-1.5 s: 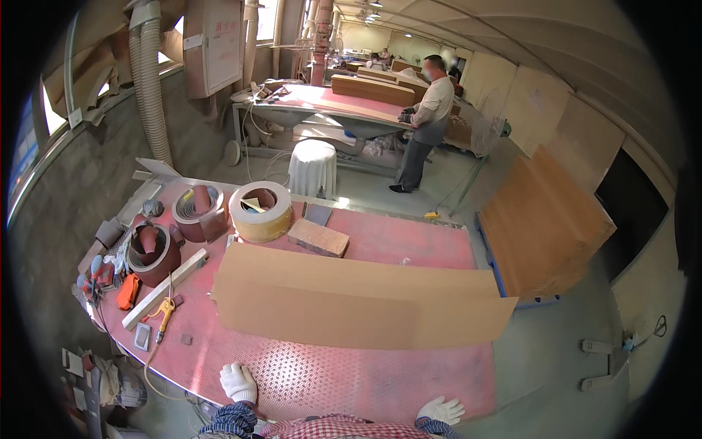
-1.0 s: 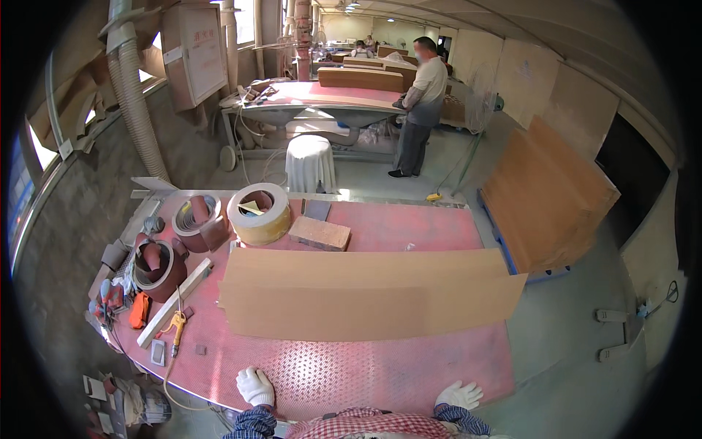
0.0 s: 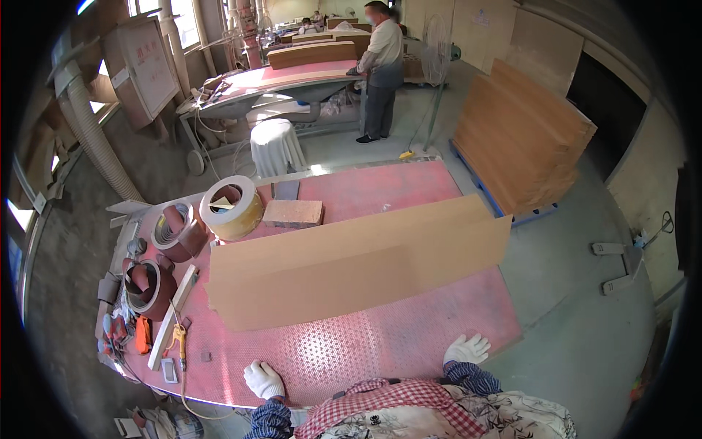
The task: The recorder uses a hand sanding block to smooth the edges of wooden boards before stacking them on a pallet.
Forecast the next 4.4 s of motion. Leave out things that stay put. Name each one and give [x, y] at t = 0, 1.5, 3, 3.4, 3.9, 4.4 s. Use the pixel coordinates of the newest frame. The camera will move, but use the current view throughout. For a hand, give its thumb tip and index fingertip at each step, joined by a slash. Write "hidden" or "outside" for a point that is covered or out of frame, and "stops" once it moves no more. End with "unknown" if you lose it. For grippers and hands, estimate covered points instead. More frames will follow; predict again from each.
bundle of long tan wooden boards: [366, 282] [366, 304] [346, 325] [363, 303] [351, 269] [342, 260]
left hand: [263, 364]/[258, 364] [198, 308]/[199, 308] [190, 343]/[201, 332] [212, 314]/[207, 312] [223, 275]/[211, 271] [297, 232]/[288, 229]
right hand: [465, 338]/[480, 337] [464, 339]/[479, 338] [515, 251]/[517, 246] [519, 234]/[522, 229] [490, 220]/[494, 208] [449, 205]/[450, 192]

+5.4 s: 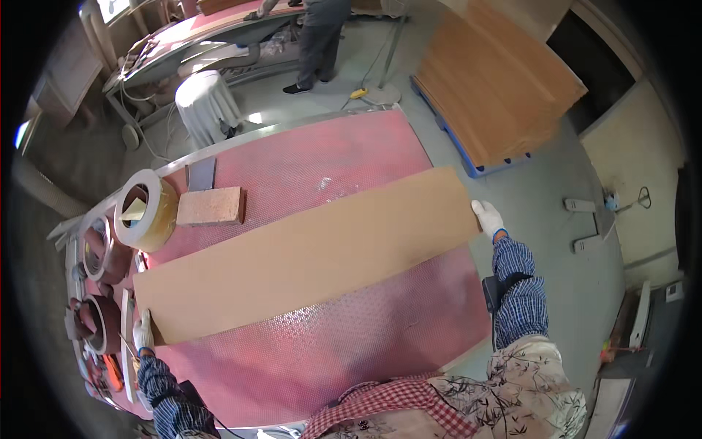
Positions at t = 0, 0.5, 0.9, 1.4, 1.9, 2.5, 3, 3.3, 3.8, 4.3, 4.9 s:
bundle of long tan wooden boards: [313, 255] [315, 256] [317, 261] [325, 287] [288, 312] [322, 298] [346, 347] [351, 368] [342, 347] [354, 370] [348, 369]
left hand: [144, 310]/[146, 320] [149, 305]/[150, 319] [150, 320]/[157, 336] [161, 355]/[167, 356] [157, 333]/[162, 332] [154, 339]/[160, 333] [167, 387]/[171, 376] [155, 394]/[166, 385] [158, 380]/[162, 372] [170, 402]/[167, 391] [153, 399]/[167, 386]
right hand: [471, 201]/[479, 204] [463, 207]/[469, 216] [464, 203]/[468, 212] [468, 207]/[466, 213] [478, 177]/[464, 192] [482, 184]/[471, 198] [530, 242]/[514, 245] [536, 247]/[518, 253] [535, 243]/[517, 241] [535, 263]/[525, 250] [536, 250]/[519, 245]

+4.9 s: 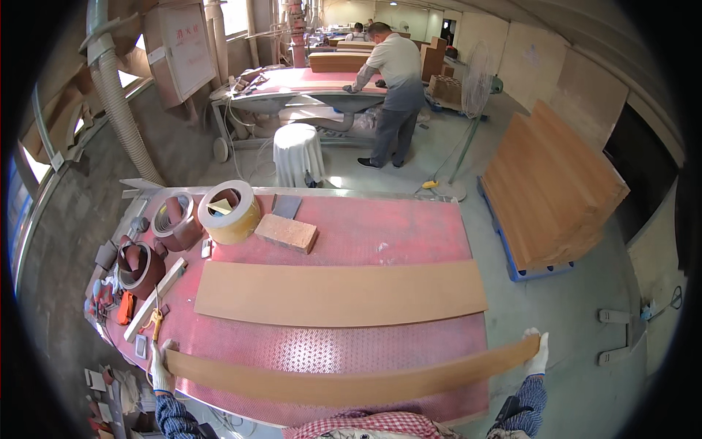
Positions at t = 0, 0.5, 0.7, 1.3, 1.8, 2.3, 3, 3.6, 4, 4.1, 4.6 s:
bundle of long tan wooden boards: [351, 387] [346, 386] [354, 385] [384, 393] [410, 383] [403, 384] [415, 397] [490, 400] [516, 398] [521, 395] [547, 385]
left hand: [152, 344]/[171, 343] [166, 352]/[181, 349] [180, 351]/[184, 353] [187, 376]/[196, 377] [181, 374]/[193, 369] [184, 368]/[193, 363] [193, 373]/[199, 368] [303, 334]/[308, 330] [408, 276]/[406, 280] [435, 263]/[431, 267] [502, 228]/[501, 234]
right hand: [547, 334]/[533, 330] [552, 334]/[539, 331] [547, 331]/[535, 330] [562, 320]/[546, 322] [550, 323]/[533, 330] [549, 327]/[538, 327] [562, 371]/[553, 366] [582, 409]/[577, 404] outside outside outside

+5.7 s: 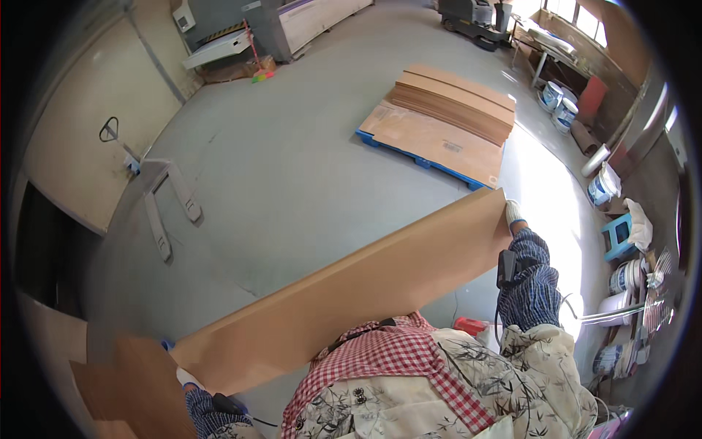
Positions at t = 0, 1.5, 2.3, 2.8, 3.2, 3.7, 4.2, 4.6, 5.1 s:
bundle of long tan wooden boards: [351, 294] [415, 158] [426, 120] [420, 121] [414, 145] [425, 149] [426, 141] [426, 138] [438, 142]
left hand: [183, 356]/[193, 349] [292, 112]/[296, 117] [318, 88]/[321, 94] [319, 87]/[320, 93] [316, 111]/[311, 116] [354, 121]/[352, 126] [363, 112]/[361, 116] [358, 116]/[355, 119] [353, 114]/[346, 122]
right hand: [504, 200]/[499, 207] [558, 226]/[550, 232] [553, 179]/[547, 185] [545, 179]/[539, 186] [536, 196]/[531, 203] [534, 190]/[531, 197] [535, 179]/[534, 187] [533, 168]/[534, 177] [498, 174]/[496, 185]

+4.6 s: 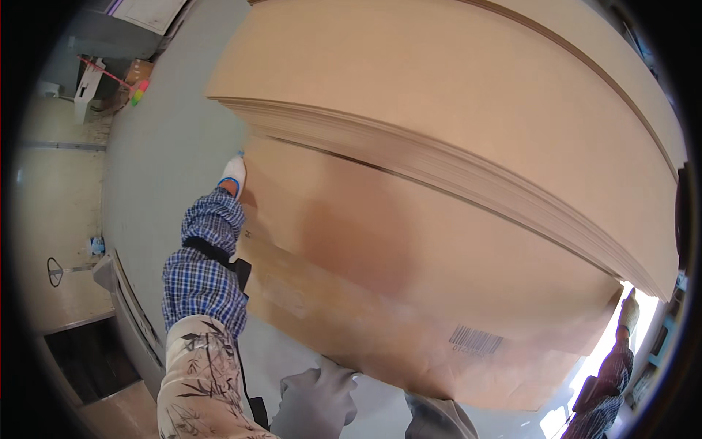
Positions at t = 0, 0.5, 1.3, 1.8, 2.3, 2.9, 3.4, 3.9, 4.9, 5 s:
bundle of long tan wooden boards: [422, 244] [459, 230] [413, 201] [418, 196] [420, 204] [420, 211] [464, 246] [476, 256] [476, 100] [478, 101]
left hand: [246, 161]/[246, 163] [227, 178]/[230, 186] [252, 162]/[256, 166] [257, 162]/[262, 174] [261, 166]/[256, 173] [252, 177]/[251, 187] [228, 198]/[235, 199] [236, 186]/[249, 187] [240, 67]/[248, 80] [235, 68]/[244, 81]
right hand: [634, 301]/[626, 309] [575, 318]/[561, 321] [591, 298]/[584, 300] [597, 301]/[594, 295] [595, 299]/[585, 306] [589, 298]/[582, 304] [583, 306]/[583, 301] [584, 323]/[580, 323] [649, 250]/[644, 247] [650, 247]/[644, 244]

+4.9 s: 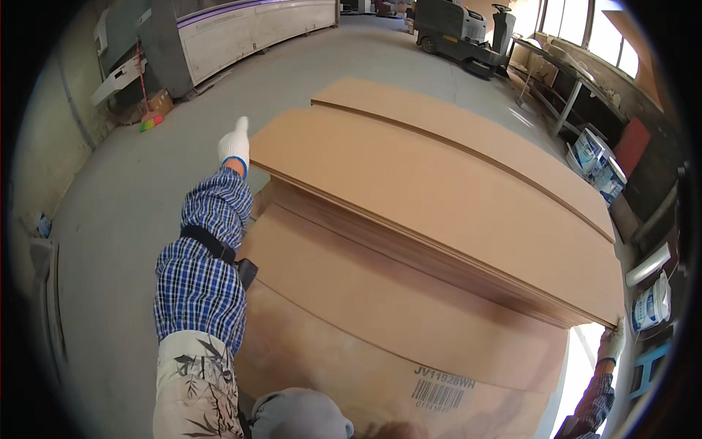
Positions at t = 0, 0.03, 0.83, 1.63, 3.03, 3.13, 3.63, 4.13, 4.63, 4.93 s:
bundle of long tan wooden boards: [444, 198] [446, 198] [462, 191] [462, 186] [468, 176] stops
thin batch of long tan wooden boards: [395, 302] [395, 302] [395, 302] [395, 302] [395, 302] [395, 302] [433, 325] [438, 322] [438, 315] [438, 315]
left hand: [253, 125]/[250, 144] [248, 124]/[247, 142] [302, 143]/[305, 166] [311, 155]/[312, 171] [352, 226]/[347, 228] [299, 253]/[292, 251] [259, 258]/[258, 279] [255, 251]/[257, 277] [343, 356]/[341, 349] [377, 408]/[383, 392]
right hand: [623, 317]/[617, 319] [624, 314]/[617, 316] [617, 306]/[611, 312] [610, 300]/[602, 313] [526, 327]/[526, 301] [531, 371]/[522, 377] [529, 388]/[510, 396] [524, 379]/[505, 390] outside outside

